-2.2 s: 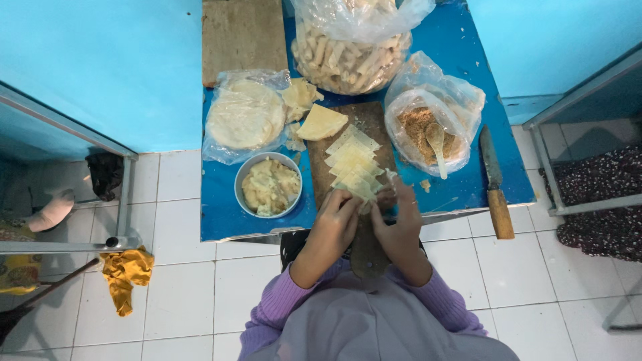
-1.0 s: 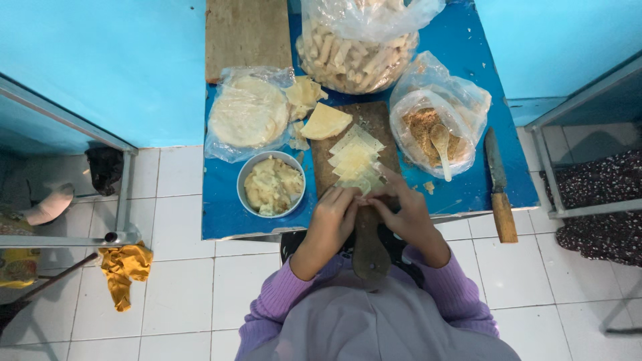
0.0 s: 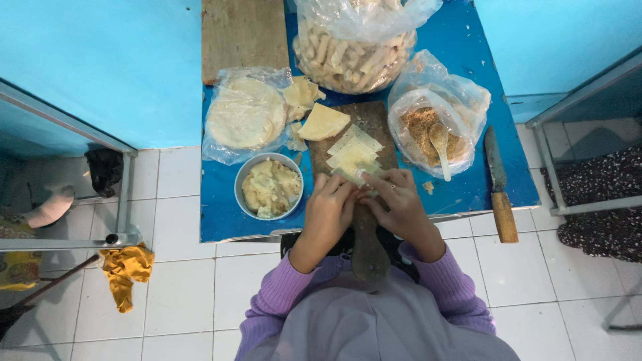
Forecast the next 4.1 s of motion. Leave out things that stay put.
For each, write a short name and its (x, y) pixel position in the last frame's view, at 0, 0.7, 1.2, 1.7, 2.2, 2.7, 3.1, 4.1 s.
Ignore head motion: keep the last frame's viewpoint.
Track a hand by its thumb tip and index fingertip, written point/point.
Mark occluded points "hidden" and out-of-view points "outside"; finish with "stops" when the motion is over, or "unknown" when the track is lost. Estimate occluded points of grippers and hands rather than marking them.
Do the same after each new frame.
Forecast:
cream plastic spoon: (440, 146) (440, 146) (440, 146) (440, 147) (440, 147) (445, 144) (452, 153) (379, 183)
thin pastry wrapper: (358, 187) (352, 180) (369, 200) hidden hidden hidden hidden hidden
left hand: (353, 195)/(355, 189) (350, 189)/(347, 168) (370, 202)/(354, 174) (364, 203)/(350, 176) (351, 197)/(339, 188) (353, 193)/(343, 184) (347, 195)/(337, 183) (344, 191)/(335, 183)
right hand: (366, 200)/(364, 175) (363, 184)/(362, 164) (377, 201)/(373, 163) (427, 55)/outside (442, 162)/(459, 141) (458, 151)/(470, 135) (471, 159)/(487, 143) (409, 188)/(420, 175)

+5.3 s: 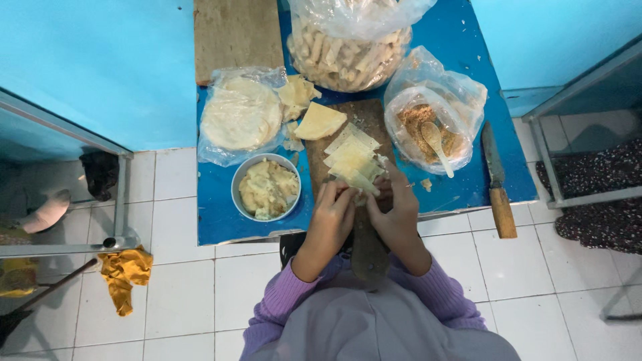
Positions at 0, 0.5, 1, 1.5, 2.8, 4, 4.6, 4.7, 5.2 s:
thin pastry wrapper: (362, 183) (358, 185) (358, 184) (357, 181) (355, 174) (430, 46) hidden hidden hidden
left hand: (352, 203)/(356, 189) (353, 204)/(354, 190) (354, 202)/(355, 190) (348, 196)/(352, 187) (348, 181)/(346, 177) (356, 192)/(344, 165) (347, 189)/(334, 181) (346, 188)/(335, 180) (342, 184)/(331, 179)
right hand: (369, 194)/(385, 161) (364, 205)/(371, 176) (363, 205)/(367, 184) (366, 193)/(365, 172) (361, 182)/(359, 165) (447, 52)/(476, 15) (440, 160)/(452, 142) (440, 158)/(456, 141) (460, 151)/(470, 141)

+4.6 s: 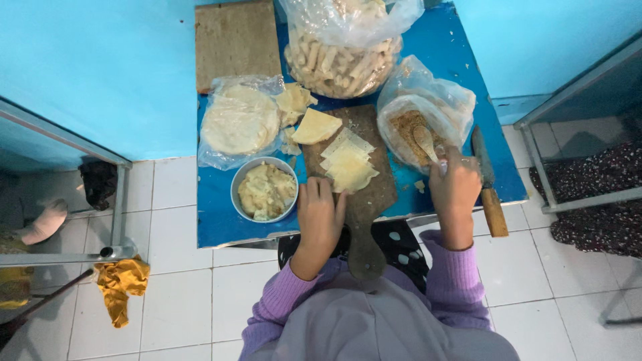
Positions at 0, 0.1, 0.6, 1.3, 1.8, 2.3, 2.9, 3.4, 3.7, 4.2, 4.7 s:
cream plastic spoon: (427, 146) (427, 146) (435, 150) (375, 178) (362, 183) (433, 149) stops
thin pastry wrapper: (351, 174) (351, 174) (351, 174) (347, 184) (349, 187) (353, 184) stops
left hand: (344, 193)/(330, 185) (343, 192)/(331, 184) (339, 188)/(327, 183) (336, 196)/(328, 183) (334, 188)/(327, 180) (341, 193)/(341, 186) (345, 196)/(347, 182) (343, 198)/(348, 184) (342, 194)/(343, 179) (343, 199)/(344, 186) (346, 198)/(346, 185)
right hand: (433, 165)/(445, 146) (434, 163)/(448, 146) (452, 155)/(462, 145) (408, 179)/(417, 168) (395, 192)/(395, 188) (435, 166)/(447, 149) (368, 187)/(379, 156) (364, 186)/(375, 154) (356, 191)/(361, 164) (360, 200)/(365, 163) (358, 195)/(358, 167)

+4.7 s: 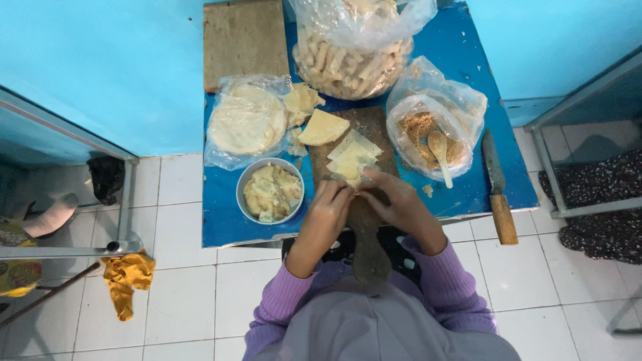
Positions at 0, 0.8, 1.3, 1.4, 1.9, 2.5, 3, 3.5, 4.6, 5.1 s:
cream plastic spoon: (440, 153) (440, 153) (440, 153) (440, 153) (440, 153) (440, 153) (440, 153) (440, 152) (446, 159) (379, 189)
thin pastry wrapper: (357, 185) (353, 183) (352, 179) (352, 180) (352, 177) (358, 186) (422, 15) hidden hidden hidden
thin pastry wrapper: (351, 164) (351, 164) (351, 164) (351, 164) (351, 164) (351, 164) (351, 164) (351, 164) (360, 184) (356, 188)
left hand: (351, 200)/(352, 187) (345, 196)/(347, 188) (344, 182)/(346, 177) (344, 180)/(346, 176) (344, 175)/(343, 163) (366, 194)/(346, 158) (357, 193)/(344, 162) (344, 182)/(333, 172) (344, 192)/(335, 180) (341, 196)/(330, 177)
right hand: (364, 197)/(364, 169) (360, 192)/(357, 164) (358, 182)/(354, 157) (355, 184)/(351, 160) (357, 176)/(350, 156) (371, 191)/(371, 157) (449, 55)/outside (441, 163)/(460, 145) (465, 163)/(474, 154) (407, 191)/(411, 178)

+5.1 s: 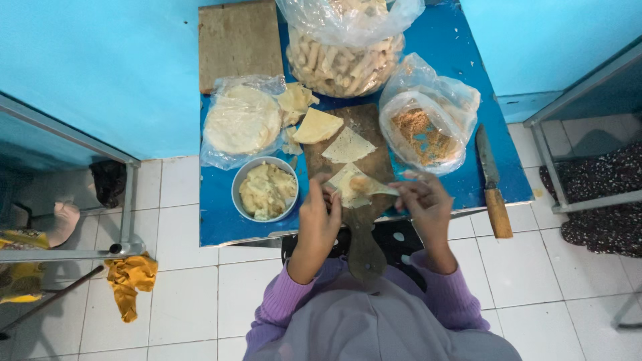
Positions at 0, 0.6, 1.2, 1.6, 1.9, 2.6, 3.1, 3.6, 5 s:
cream plastic spoon: (375, 187) (363, 190) (432, 144) stops
left hand: (337, 194)/(326, 175) (336, 190)/(324, 176) (343, 198)/(344, 188) (345, 201)/(348, 191) (344, 207)/(351, 192) (346, 207)/(350, 192) (346, 207)/(350, 194) (344, 195)/(346, 190) (345, 180)/(345, 175)
right hand: (403, 188)/(407, 175) (395, 199)/(396, 191) (418, 167)/(429, 151) (371, 193)/(378, 169) (371, 192)/(378, 164) (358, 208)/(364, 178) (361, 205)/(363, 176) (362, 194)/(360, 172) (356, 180)/(353, 160)

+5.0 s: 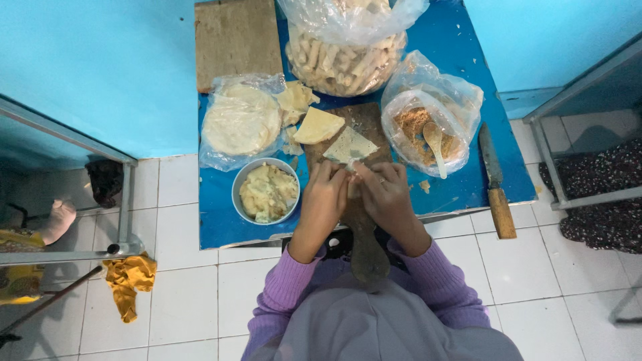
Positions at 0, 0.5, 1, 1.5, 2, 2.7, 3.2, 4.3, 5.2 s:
cream plastic spoon: (435, 144) (435, 144) (435, 144) (435, 144) (433, 146) (438, 144) (409, 164) (443, 143) (437, 142)
thin pastry wrapper: (353, 178) (366, 163) (390, 178) hidden hidden hidden hidden hidden hidden
left hand: (346, 180)/(346, 175) (351, 181)/(341, 154) (354, 193)/(341, 160) (348, 193)/(336, 167) (338, 189)/(332, 183) (340, 192)/(336, 179) (342, 201)/(332, 175) (344, 201)/(347, 190) (348, 204)/(350, 193)
right hand: (357, 180)/(354, 160) (371, 168)/(383, 141) (395, 183)/(390, 146) (450, 77)/(468, 43) (439, 162)/(454, 147) (456, 151)/(466, 136) (445, 167)/(453, 155) (458, 157)/(472, 144) (361, 196)/(371, 168)

